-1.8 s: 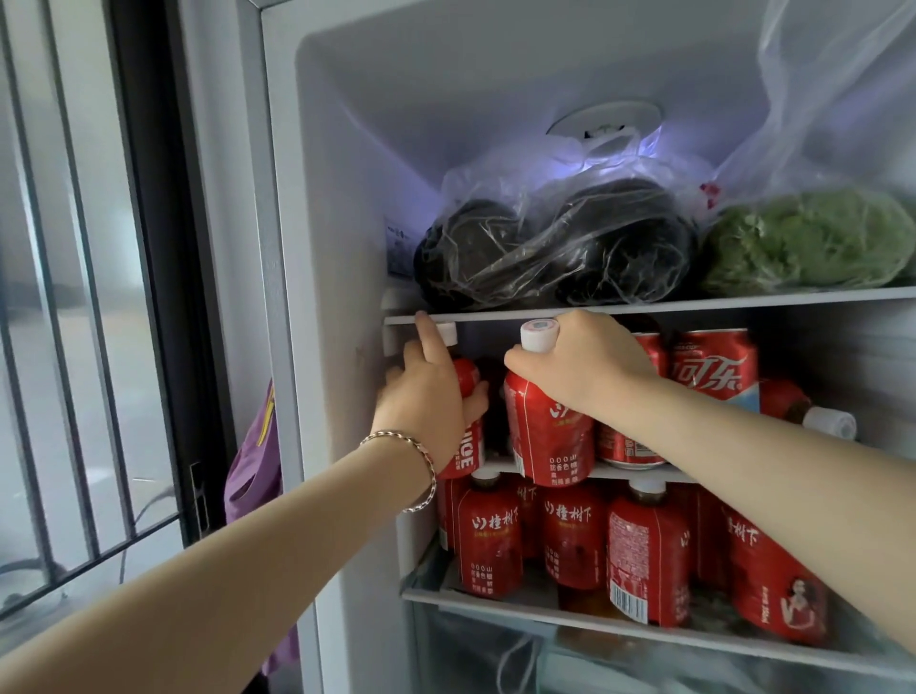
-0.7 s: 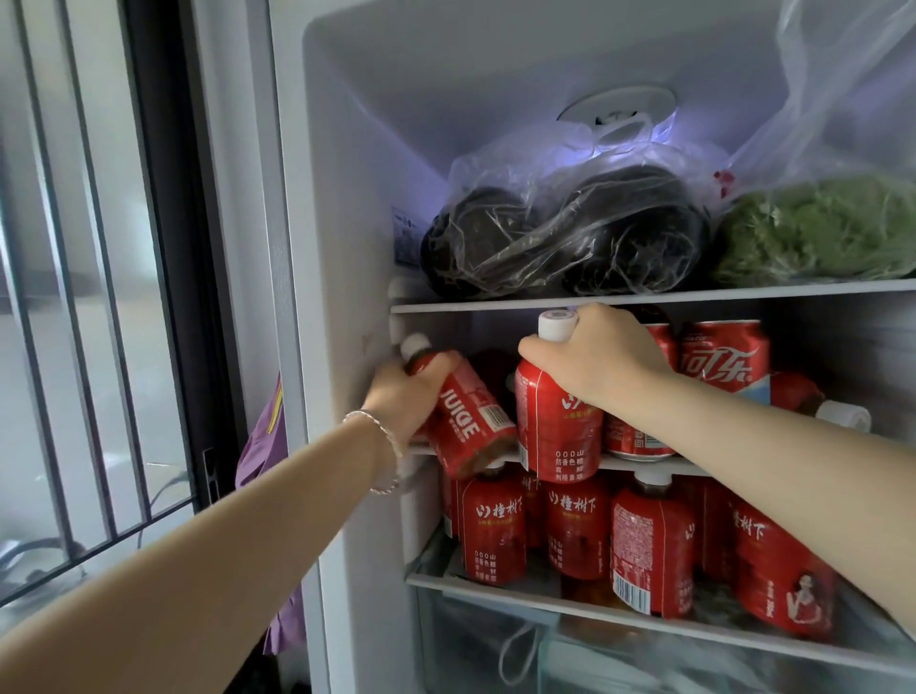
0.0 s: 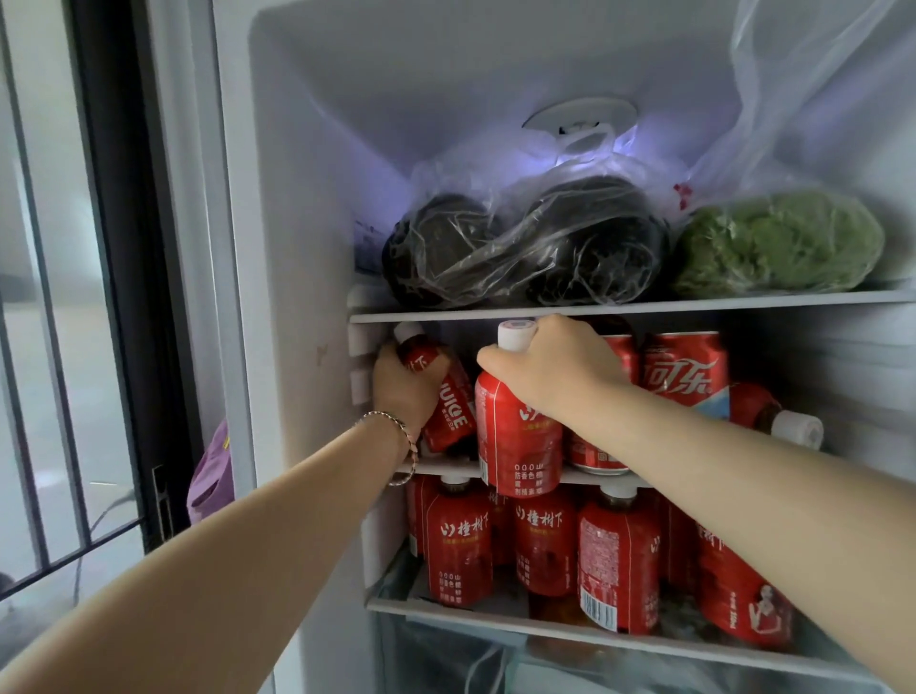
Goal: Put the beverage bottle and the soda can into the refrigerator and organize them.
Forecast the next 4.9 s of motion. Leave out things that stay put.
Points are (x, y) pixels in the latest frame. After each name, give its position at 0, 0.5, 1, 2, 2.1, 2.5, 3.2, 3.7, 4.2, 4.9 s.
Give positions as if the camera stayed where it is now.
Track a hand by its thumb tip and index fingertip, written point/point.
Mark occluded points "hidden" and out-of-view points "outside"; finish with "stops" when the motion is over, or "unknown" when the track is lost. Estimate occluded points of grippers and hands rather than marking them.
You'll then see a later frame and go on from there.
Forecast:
red juice bottle with white cap: (439, 392) (448, 391) (424, 373) (424, 373) (424, 373) (424, 373) (424, 373) (424, 373) (424, 373) hidden
red juice bottle with white cap: (520, 418) (515, 415) (460, 421) (412, 390) (413, 389) (404, 395) (405, 398) (404, 402) stops
red juice bottle with white cap: hidden hidden hidden hidden hidden (481, 386) (485, 395) (484, 384) (463, 389) (444, 378)
left hand: (442, 345)/(419, 340) (466, 364)/(440, 332) (506, 449)/(463, 386) (452, 374)/(396, 352) (452, 374)/(396, 355) (445, 383)/(391, 361) (449, 385)/(392, 370) (448, 389)/(395, 371) (446, 397)/(392, 373) (445, 389)/(386, 372)
right hand: (482, 347)/(514, 361) (475, 343)/(510, 360) (436, 340)/(468, 359) (473, 390)/(477, 363) (470, 391)/(473, 365) (473, 368)/(484, 363) (463, 330)/(497, 322) (462, 373)/(489, 359) (430, 384)/(481, 354) (447, 383)/(447, 388)

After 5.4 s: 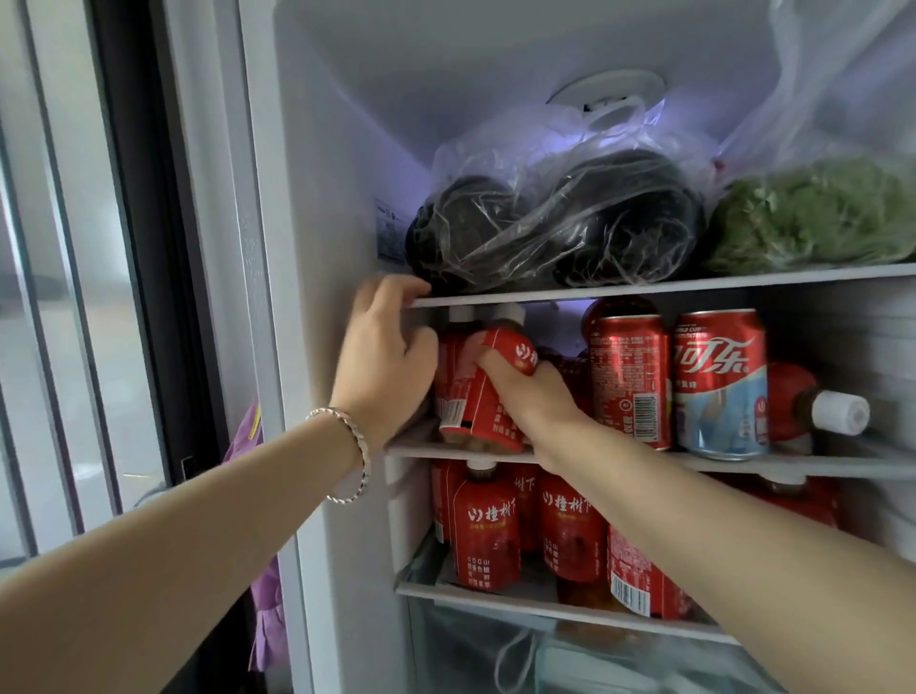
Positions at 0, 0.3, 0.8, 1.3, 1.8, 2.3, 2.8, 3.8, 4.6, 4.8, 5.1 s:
red juice bottle with white cap: (490, 384) (502, 379) (472, 373) (462, 371) (467, 365) stops
red soda can: (630, 382) (630, 382) (630, 382) (630, 382) (630, 382) (553, 381) (441, 384) stops
red juice bottle with white cap: (618, 309) (618, 309) (618, 309) (618, 309) (618, 309) (618, 309) (618, 309) (618, 309) (616, 326) (602, 328) (570, 339)
left hand: (426, 331)/(433, 288) (418, 281)/(424, 303) (415, 269)/(424, 287) (416, 269)/(425, 289) (420, 276)/(423, 295) (421, 277)/(421, 297) (418, 277)/(422, 295) (422, 280)/(427, 296) stops
right hand: (465, 343)/(489, 361) (476, 349)/(522, 350) (443, 376)/(492, 344) (440, 391)/(475, 401) (535, 392)/(552, 335) (521, 380)/(589, 341) (419, 393)/(455, 356) (550, 392)/(542, 349) (589, 329)/(677, 304) (562, 340)/(641, 310) (532, 359)/(597, 300)

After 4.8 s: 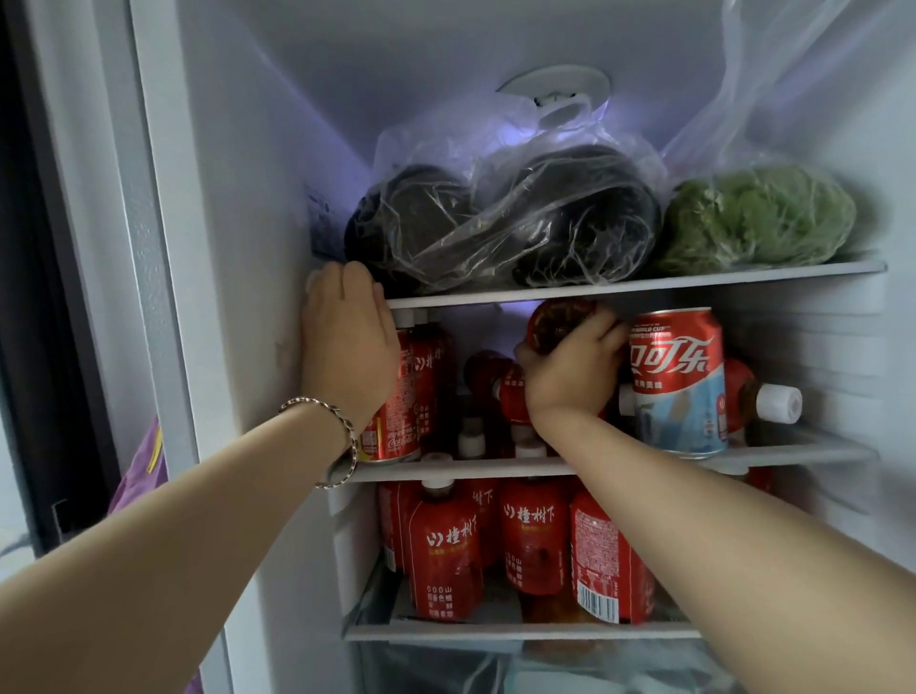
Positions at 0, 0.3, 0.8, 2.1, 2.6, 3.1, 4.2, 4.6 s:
red juice bottle with white cap: (564, 329) (538, 343) (529, 342) (519, 396) (484, 381) (449, 379) (465, 381) (465, 381)
red juice bottle with white cap: (545, 379) (545, 379) (545, 379) (545, 379) (545, 379) (545, 379) (561, 358) (554, 361)
left hand: (370, 282)/(371, 298) (371, 282)/(369, 298) (520, 349)/(463, 331) (468, 385)/(459, 438) (428, 312)/(405, 279) (429, 297)/(400, 295) (425, 305)/(397, 302) (424, 304)/(397, 299)
right hand: (516, 343)/(592, 310) (488, 364)/(552, 300) (506, 380)/(541, 312) (469, 366)/(505, 366) (443, 371)/(499, 343) (418, 398)/(463, 329) (539, 394)/(495, 379) (524, 343)/(531, 320)

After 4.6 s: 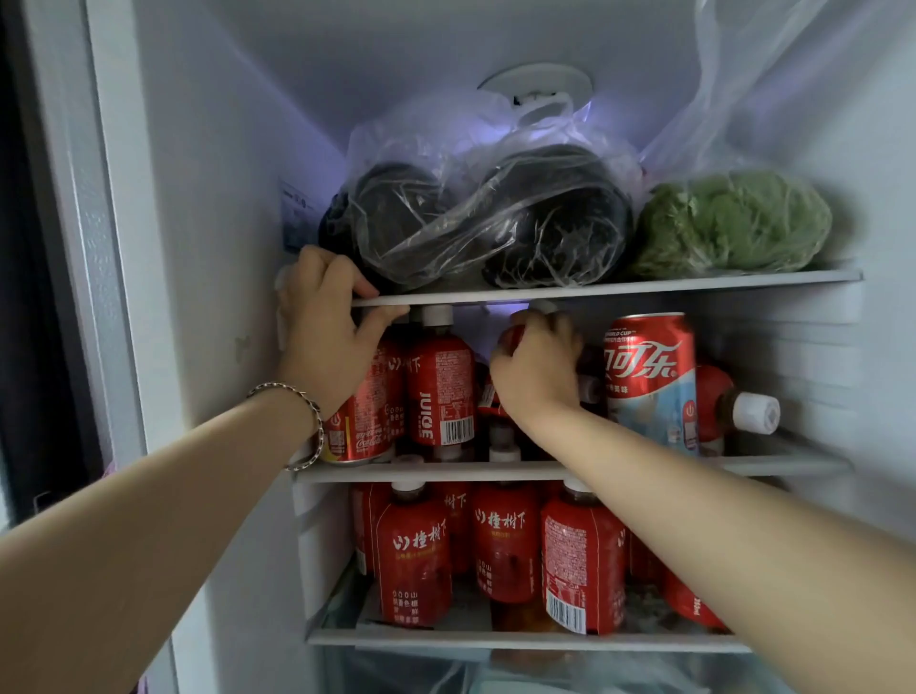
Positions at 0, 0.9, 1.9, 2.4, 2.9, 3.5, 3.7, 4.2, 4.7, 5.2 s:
red juice bottle with white cap: (521, 365) (512, 378) (435, 384) (435, 384) (435, 384) (435, 384) (435, 384) (448, 368) (444, 365) (441, 371)
red juice bottle with white cap: hidden hidden (502, 375) (506, 372) (515, 375) (516, 380) (521, 375) stops
right hand: (500, 346)/(509, 323) (473, 392)/(522, 378) (453, 422)/(480, 372) (500, 372)/(504, 348) (498, 302)/(531, 302) (493, 329)/(537, 317) (417, 408)/(451, 358) (445, 396)/(473, 366) (423, 403)/(441, 364) (481, 387)/(551, 360)

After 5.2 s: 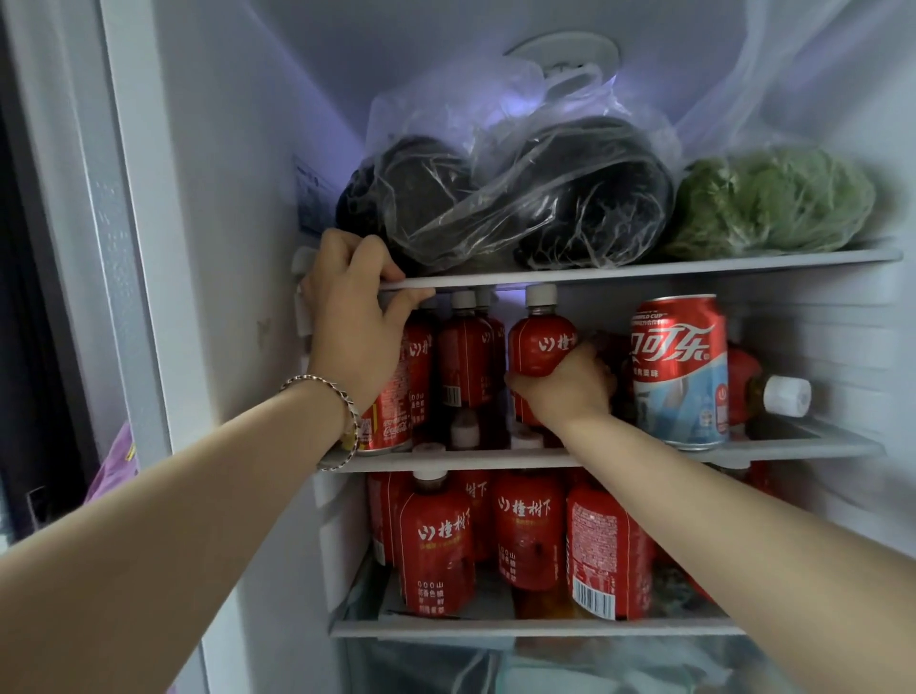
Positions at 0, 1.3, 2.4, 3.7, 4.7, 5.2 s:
red and blue Coca-Cola can: (680, 372) (680, 372) (585, 381) (481, 343) stops
red juice bottle with white cap: (544, 361) (456, 371) (475, 371) hidden hidden hidden
red juice bottle with white cap: (590, 359) (590, 359) hidden (577, 367) (555, 352) (545, 346)
red juice bottle with white cap: (744, 384) (744, 384) (744, 384) (744, 384) (744, 384) (737, 353)
left hand: (420, 284)/(398, 282) (416, 287)/(398, 282) (411, 283)/(390, 282) (495, 227)/(451, 191) unknown
right hand: (500, 373)/(570, 346) (476, 302)/(454, 323) (530, 399)/(596, 325) (571, 383)/(572, 343) unknown

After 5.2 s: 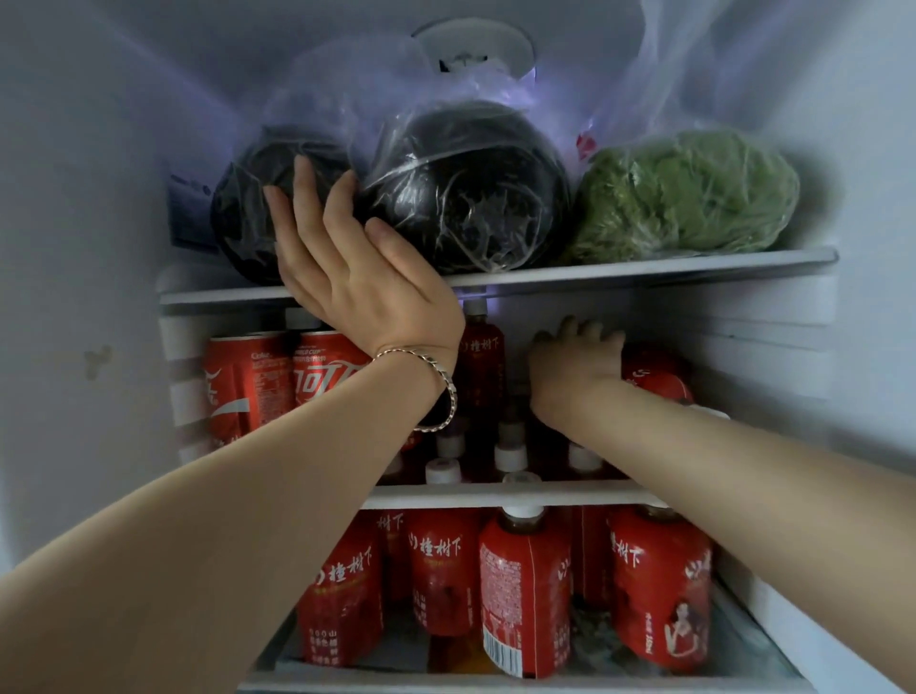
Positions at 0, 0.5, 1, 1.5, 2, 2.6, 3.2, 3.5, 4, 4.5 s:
red juice bottle with white cap: (653, 379) (583, 377) (488, 386) (478, 365) (481, 366) (492, 363) (503, 360) (497, 359) hidden hidden
red juice bottle with white cap: (560, 373) (560, 373) (560, 373) (560, 373) (544, 370) (481, 387) (463, 384) stops
right hand: (537, 372)/(540, 339) (584, 430)/(557, 422) (469, 404)/(516, 374) (501, 377)/(490, 371) (521, 380)/(515, 350) (490, 302)/(529, 324) (491, 356)/(487, 341) (490, 392)/(523, 352) (506, 382)/(495, 381) (439, 457)/(462, 376)

